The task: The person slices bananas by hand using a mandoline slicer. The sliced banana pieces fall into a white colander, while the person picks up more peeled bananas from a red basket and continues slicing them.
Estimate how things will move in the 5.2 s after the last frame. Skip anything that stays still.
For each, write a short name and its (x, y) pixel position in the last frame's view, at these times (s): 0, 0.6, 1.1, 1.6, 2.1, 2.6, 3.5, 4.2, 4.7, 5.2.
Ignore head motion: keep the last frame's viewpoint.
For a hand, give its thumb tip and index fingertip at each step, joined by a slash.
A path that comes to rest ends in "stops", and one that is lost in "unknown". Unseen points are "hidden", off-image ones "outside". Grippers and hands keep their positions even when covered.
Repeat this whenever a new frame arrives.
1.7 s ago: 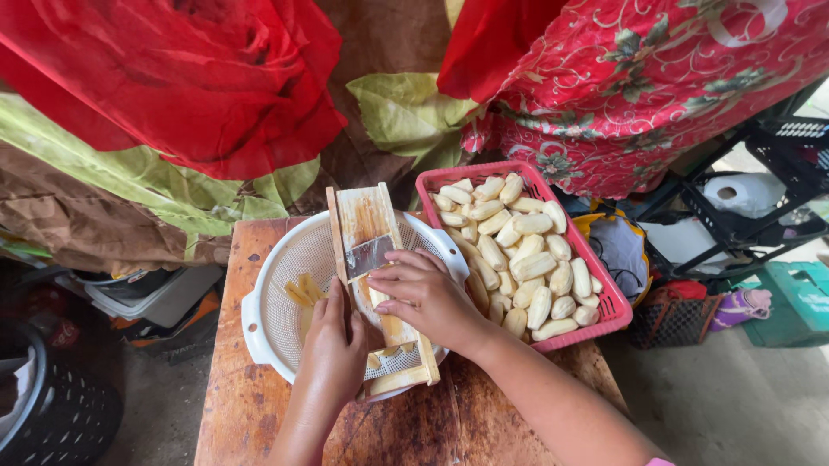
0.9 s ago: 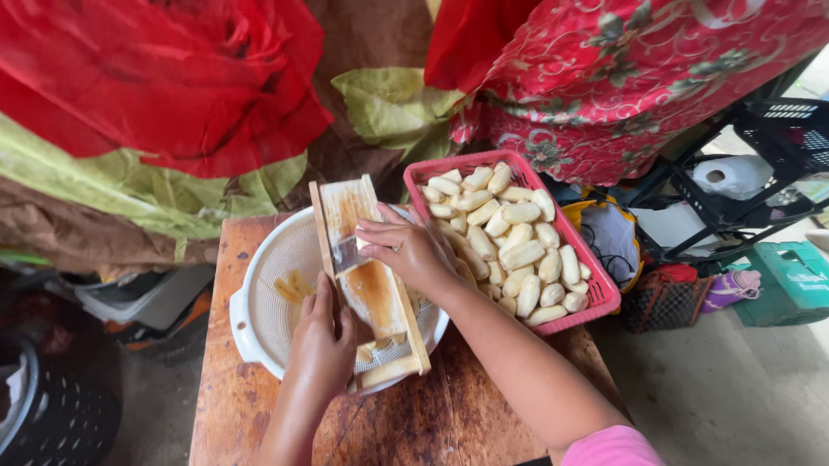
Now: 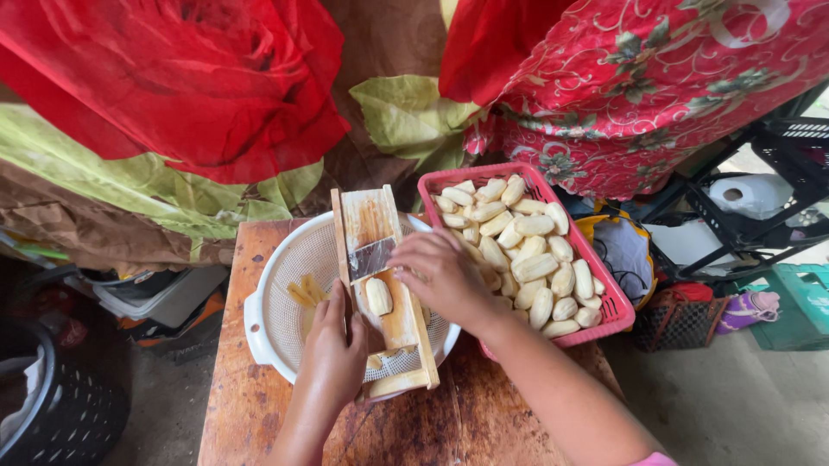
peeled banana: (378, 296) (378, 296) (379, 290) (379, 279) (386, 293) (389, 280) (382, 266) (373, 265) (375, 244) (371, 306)
right hand: (392, 278)/(386, 265) (396, 268)/(393, 260) (382, 310)/(372, 282) (381, 287)/(373, 266) (388, 308)/(381, 278) (385, 297)/(383, 270) (376, 279)/(377, 252) (369, 280)/(369, 252) (370, 255)/(374, 232) (373, 312)/(366, 286)

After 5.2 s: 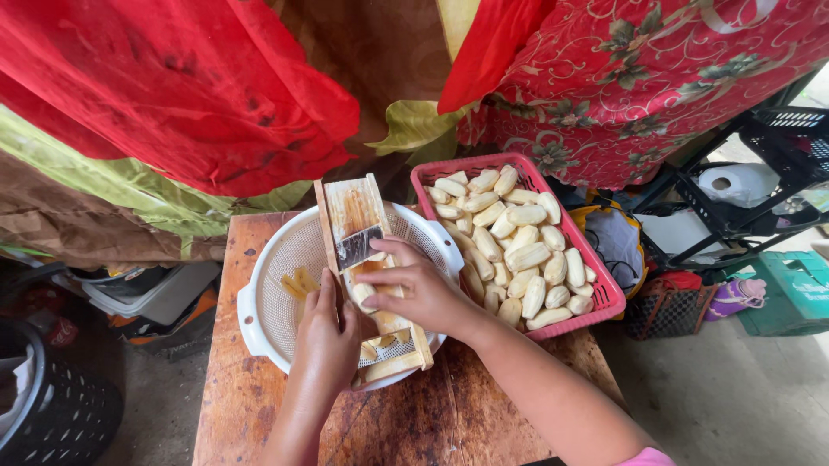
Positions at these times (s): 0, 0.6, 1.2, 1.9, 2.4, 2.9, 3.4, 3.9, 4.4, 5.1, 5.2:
peeled banana: (365, 296) (367, 298) (367, 298) (374, 283) (374, 268) (371, 253) (364, 253) (372, 238) (374, 265) (370, 243) (371, 241)
right hand: (367, 302)/(360, 277) (389, 256)/(386, 249) (411, 240)/(409, 237) (377, 303)/(367, 275) (375, 281)/(367, 258) (367, 261)/(365, 238) (362, 260)/(363, 239) (368, 247)/(368, 226) (376, 278)/(367, 257) (366, 248)/(365, 232) (366, 248)/(367, 231)

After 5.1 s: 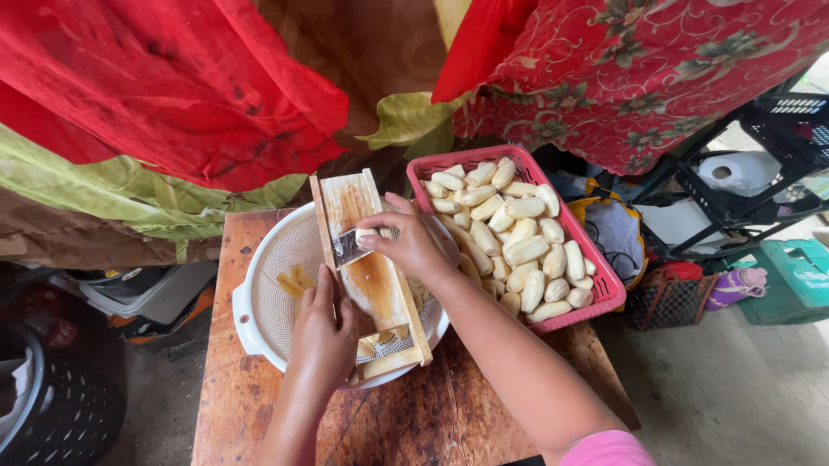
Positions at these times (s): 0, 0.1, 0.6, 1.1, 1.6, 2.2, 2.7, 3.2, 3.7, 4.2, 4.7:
wooden mandoline slicer: (368, 269) (369, 268) (371, 268) (370, 269) (369, 270) (373, 273) (300, 275) (314, 252) (311, 252) (349, 263) (353, 268)
peeled banana: (367, 237) (368, 235) (376, 258) (369, 238) (369, 256) (367, 206) hidden hidden hidden hidden hidden
left hand: (345, 300)/(317, 266) (345, 300)/(318, 265) (347, 298)/(321, 265) (346, 300)/(318, 266) (346, 300)/(318, 266) (343, 300)/(319, 268) (264, 306)/(268, 271) (281, 277)/(281, 245) (274, 271)/(274, 241) (319, 282)/(309, 249) (322, 291)/(308, 264)
right hand: (362, 242)/(361, 226) (363, 243)/(363, 225) (370, 262)/(372, 250) (364, 245)/(366, 232) (367, 258)/(368, 249) (357, 212)/(360, 192) (396, 149)/(393, 152) (397, 231)/(394, 228) (374, 283)/(365, 273) (413, 255)/(402, 248) (453, 205)/(445, 187)

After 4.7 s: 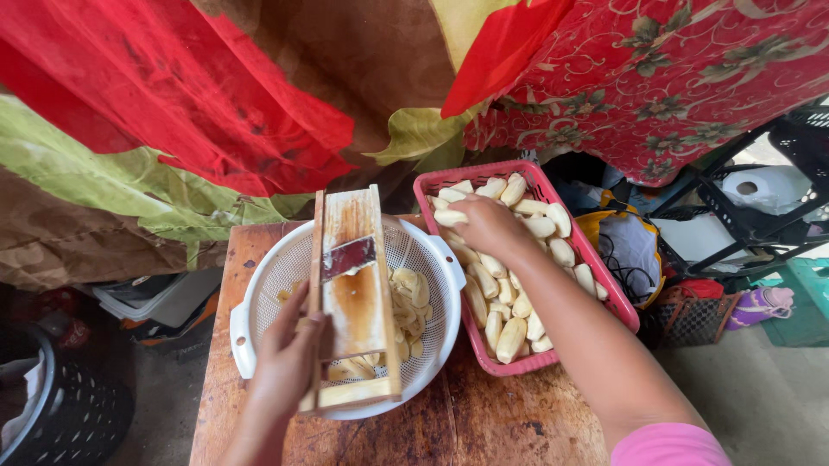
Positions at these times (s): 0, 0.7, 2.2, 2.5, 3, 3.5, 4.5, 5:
wooden mandoline slicer: (352, 293) (371, 292) (380, 298) (379, 293) (380, 294) (382, 294) (279, 281) (303, 288)
peeled banana: (451, 217) (388, 323) (362, 238) (372, 338) (370, 329) (364, 256) (267, 253) (292, 267)
left hand: (320, 317)/(307, 287) (348, 320)/(323, 287) (351, 324)/(333, 291) (352, 322)/(334, 289) (352, 324)/(333, 289) (350, 315)/(336, 282) (230, 298)/(232, 261) (261, 315)/(258, 282)
right hand: (459, 226)/(451, 208) (395, 348)/(384, 309) (363, 243)/(356, 218) (377, 361)/(376, 321) (374, 351)/(372, 314) (360, 273)/(363, 253) (397, 279)/(384, 274) (389, 251)/(378, 244)

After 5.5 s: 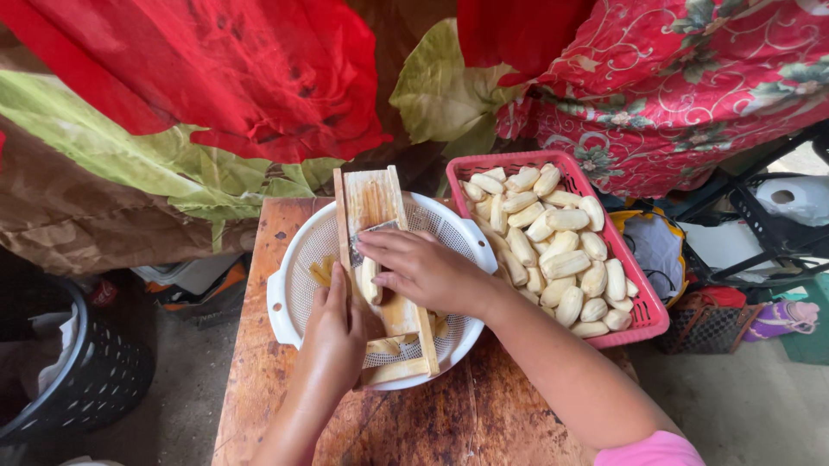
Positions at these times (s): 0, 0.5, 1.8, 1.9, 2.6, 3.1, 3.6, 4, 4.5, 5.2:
peeled banana: (372, 280) (374, 298) (383, 266) (389, 311) (385, 308) (384, 311) (383, 247) (380, 240) (383, 314) (389, 246)
right hand: (378, 284)/(359, 245) (379, 329)/(369, 293) (389, 287)/(376, 254) (398, 340)/(384, 306) (395, 330)/(380, 295) (392, 330)/(378, 295) (386, 269)/(376, 237) (382, 256)/(373, 229) (387, 333)/(372, 300) (396, 265)/(383, 237)

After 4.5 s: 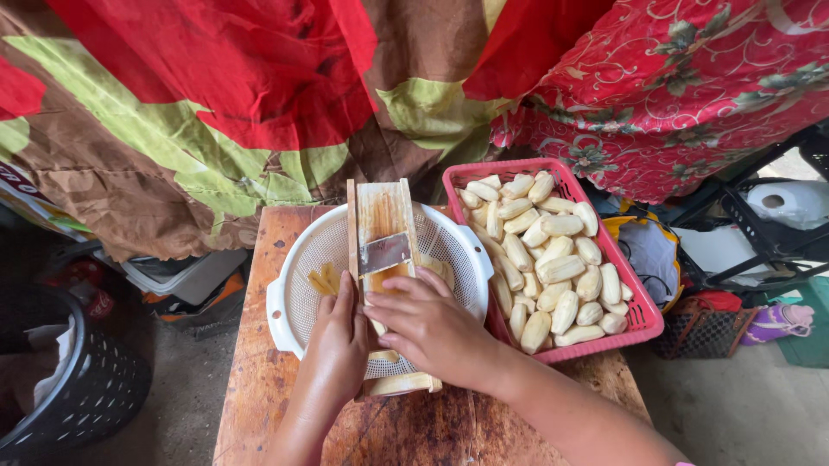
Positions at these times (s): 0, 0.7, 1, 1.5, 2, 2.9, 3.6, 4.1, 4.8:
peeled banana: (380, 320) (385, 253) (390, 246) (388, 241) (378, 298) (377, 305) (377, 235) (379, 284) (384, 301)
left hand: (359, 307)/(341, 274) (361, 304)/(344, 273) (343, 288)/(342, 263) (348, 279)/(347, 252) (359, 304)/(343, 271) stops
right hand: (384, 339)/(368, 306) (391, 271)/(379, 244) (392, 259)/(381, 235) (387, 253)/(377, 225) (382, 314)/(371, 282) (381, 329)/(368, 296) (375, 253)/(369, 226) (382, 300)/(371, 280) (384, 317)/(374, 296)

